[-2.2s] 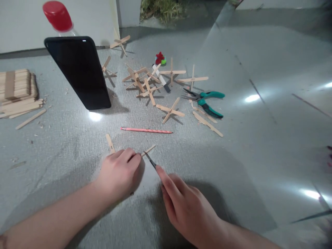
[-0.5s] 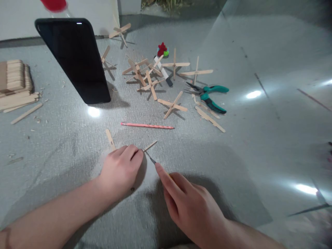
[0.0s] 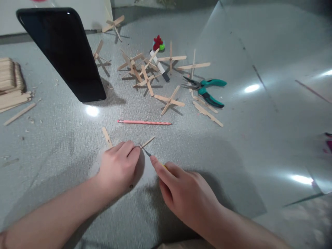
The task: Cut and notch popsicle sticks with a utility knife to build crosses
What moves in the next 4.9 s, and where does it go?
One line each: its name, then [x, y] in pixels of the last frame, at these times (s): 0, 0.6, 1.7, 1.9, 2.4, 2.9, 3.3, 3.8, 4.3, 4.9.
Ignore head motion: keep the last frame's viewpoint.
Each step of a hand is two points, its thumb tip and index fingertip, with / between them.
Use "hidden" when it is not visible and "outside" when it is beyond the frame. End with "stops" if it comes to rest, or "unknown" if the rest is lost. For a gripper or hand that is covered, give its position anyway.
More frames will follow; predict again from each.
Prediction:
yellow utility knife: [163, 166] [162, 167] [150, 155] [163, 167] [165, 167] [165, 165] [165, 166] [165, 167] [160, 160] [195, 157]
left hand: [133, 154]/[134, 161] [133, 156]/[136, 163] [132, 152]/[137, 160] [135, 153]/[138, 163] [137, 151]/[138, 162] [140, 152]/[138, 164] [136, 152]/[139, 162] [137, 153]/[138, 163] [138, 154]/[138, 160] [140, 153]/[136, 148]
right hand: [164, 177]/[149, 160] [166, 175]/[152, 163] [166, 177]/[152, 155] [167, 178]/[152, 156] [165, 174]/[151, 155] [169, 179]/[150, 153] [165, 175]/[149, 155] [165, 175]/[150, 154] [160, 173]/[149, 154] [188, 159]/[183, 138]

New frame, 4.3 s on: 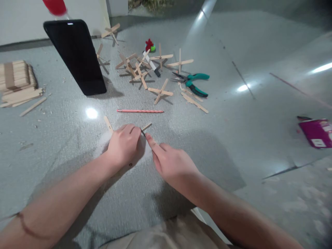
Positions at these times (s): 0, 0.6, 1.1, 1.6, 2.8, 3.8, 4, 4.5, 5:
yellow utility knife: [156, 142] [179, 128] [177, 139] [177, 146] [173, 144] [162, 164] [160, 167] [156, 177] [156, 175]
wooden popsicle stick: [143, 129] [139, 130] [148, 165] [150, 173] [144, 163] [125, 169] [128, 174] [138, 184] [139, 184]
left hand: [136, 136]/[136, 142] [137, 134]/[134, 132] [140, 168]/[142, 164] [142, 176]/[144, 173] [136, 168]/[140, 170] [124, 179]/[122, 176] [126, 183]/[126, 180] [132, 193]/[134, 191] [136, 196]/[134, 188]
right hand: [155, 153]/[146, 139] [173, 129]/[170, 115] [163, 152]/[168, 130] [163, 159]/[166, 139] [160, 155]/[162, 145] [154, 167]/[151, 165] [156, 168]/[151, 172] [152, 175]/[144, 177] [154, 175]/[147, 177]

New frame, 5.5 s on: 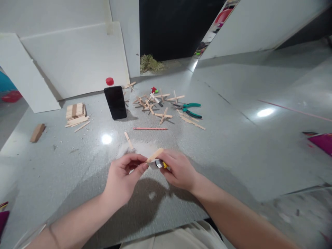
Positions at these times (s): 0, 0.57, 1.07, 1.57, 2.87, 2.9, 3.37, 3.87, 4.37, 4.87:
yellow utility knife: [163, 165] [163, 165] [164, 166] [171, 152] [149, 156] [149, 156] [149, 156] [149, 156] [145, 155] [154, 156]
wooden popsicle stick: [150, 159] [151, 159] [152, 163] [142, 156] [142, 157] [142, 157] [142, 158] [143, 157] [143, 157] [143, 151]
left hand: [149, 165]/[146, 162] [150, 165]/[146, 162] [152, 168]/[147, 165] [140, 154]/[140, 155] [137, 155]/[140, 158] [137, 155]/[140, 158] [137, 155]/[140, 158] [135, 155]/[140, 159] [136, 154]/[138, 158] [136, 152]/[137, 155]
right hand: [162, 166]/[157, 164] [161, 165]/[157, 165] [157, 169]/[161, 169] [172, 159]/[169, 153] [162, 160]/[150, 157] [162, 160]/[150, 157] [163, 160]/[149, 157] [163, 159]/[150, 158] [163, 157]/[148, 157] [158, 161]/[156, 152]

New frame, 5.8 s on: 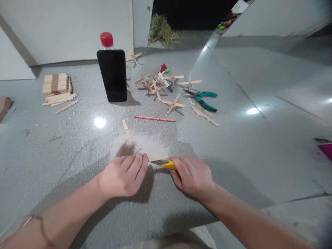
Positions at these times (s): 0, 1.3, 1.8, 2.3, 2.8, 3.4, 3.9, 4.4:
yellow utility knife: [168, 165] [166, 164] [165, 164] [165, 165] [166, 164] [162, 163] [179, 153] [176, 156]
wooden popsicle stick: [153, 160] [150, 156] [150, 155] [150, 156] [149, 154] [133, 145] [139, 137] [140, 140]
left hand: [141, 167]/[148, 158] [142, 160]/[147, 157] [140, 161]/[145, 156] [141, 160]/[147, 156] [140, 160]/[145, 155] [136, 149]/[131, 153] [138, 143]/[140, 145] [140, 145]/[141, 145]
right hand: [171, 166]/[169, 160] [167, 167]/[166, 159] [169, 165]/[167, 159] [167, 167]/[167, 159] [169, 165]/[167, 159] [166, 167]/[165, 158] [177, 159]/[175, 153] [173, 160]/[171, 155]

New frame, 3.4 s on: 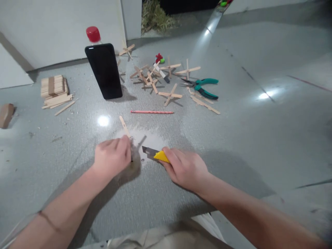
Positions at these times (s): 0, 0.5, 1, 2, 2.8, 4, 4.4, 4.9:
yellow utility knife: [160, 156] [175, 145] [172, 148] [161, 153] [162, 153] [169, 144] [165, 156] [165, 156]
wooden popsicle stick: [130, 140] [135, 132] [136, 135] [143, 140] [143, 141] [136, 138] [140, 142] [146, 146]
left hand: [132, 144]/[128, 149] [134, 138]/[137, 140] [135, 140]/[137, 140] [141, 146]/[141, 148] [141, 147]/[143, 147] [135, 142]/[137, 146] [138, 147]/[142, 152] [144, 151]/[146, 156]
right hand: [163, 159]/[163, 151] [174, 151]/[172, 145] [170, 153]/[168, 147] [163, 159]/[155, 145] [163, 159]/[156, 147] [170, 151]/[167, 145] [166, 162]/[161, 155] [166, 163]/[161, 152]

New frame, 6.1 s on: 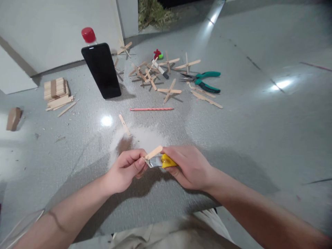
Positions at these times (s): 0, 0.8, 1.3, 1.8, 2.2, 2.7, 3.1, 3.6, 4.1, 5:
wooden popsicle stick: [148, 157] [152, 160] [151, 159] [151, 158] [151, 159] [152, 162] [148, 153] [138, 155] [136, 158] [145, 151]
left hand: [146, 159]/[142, 170] [148, 166]/[145, 175] [148, 166]/[147, 174] [148, 162]/[146, 175] [147, 162]/[147, 174] [149, 165]/[148, 177] [144, 155]/[148, 164] [145, 154]/[151, 152] [145, 154]/[153, 150] [140, 145]/[140, 155]
right hand: [164, 166]/[158, 155] [167, 169]/[158, 153] [168, 168]/[159, 152] [166, 168]/[158, 152] [166, 167]/[158, 153] [166, 167]/[159, 157] [164, 163]/[162, 152] [163, 166]/[167, 148] [165, 167]/[168, 150] [166, 171]/[165, 166]

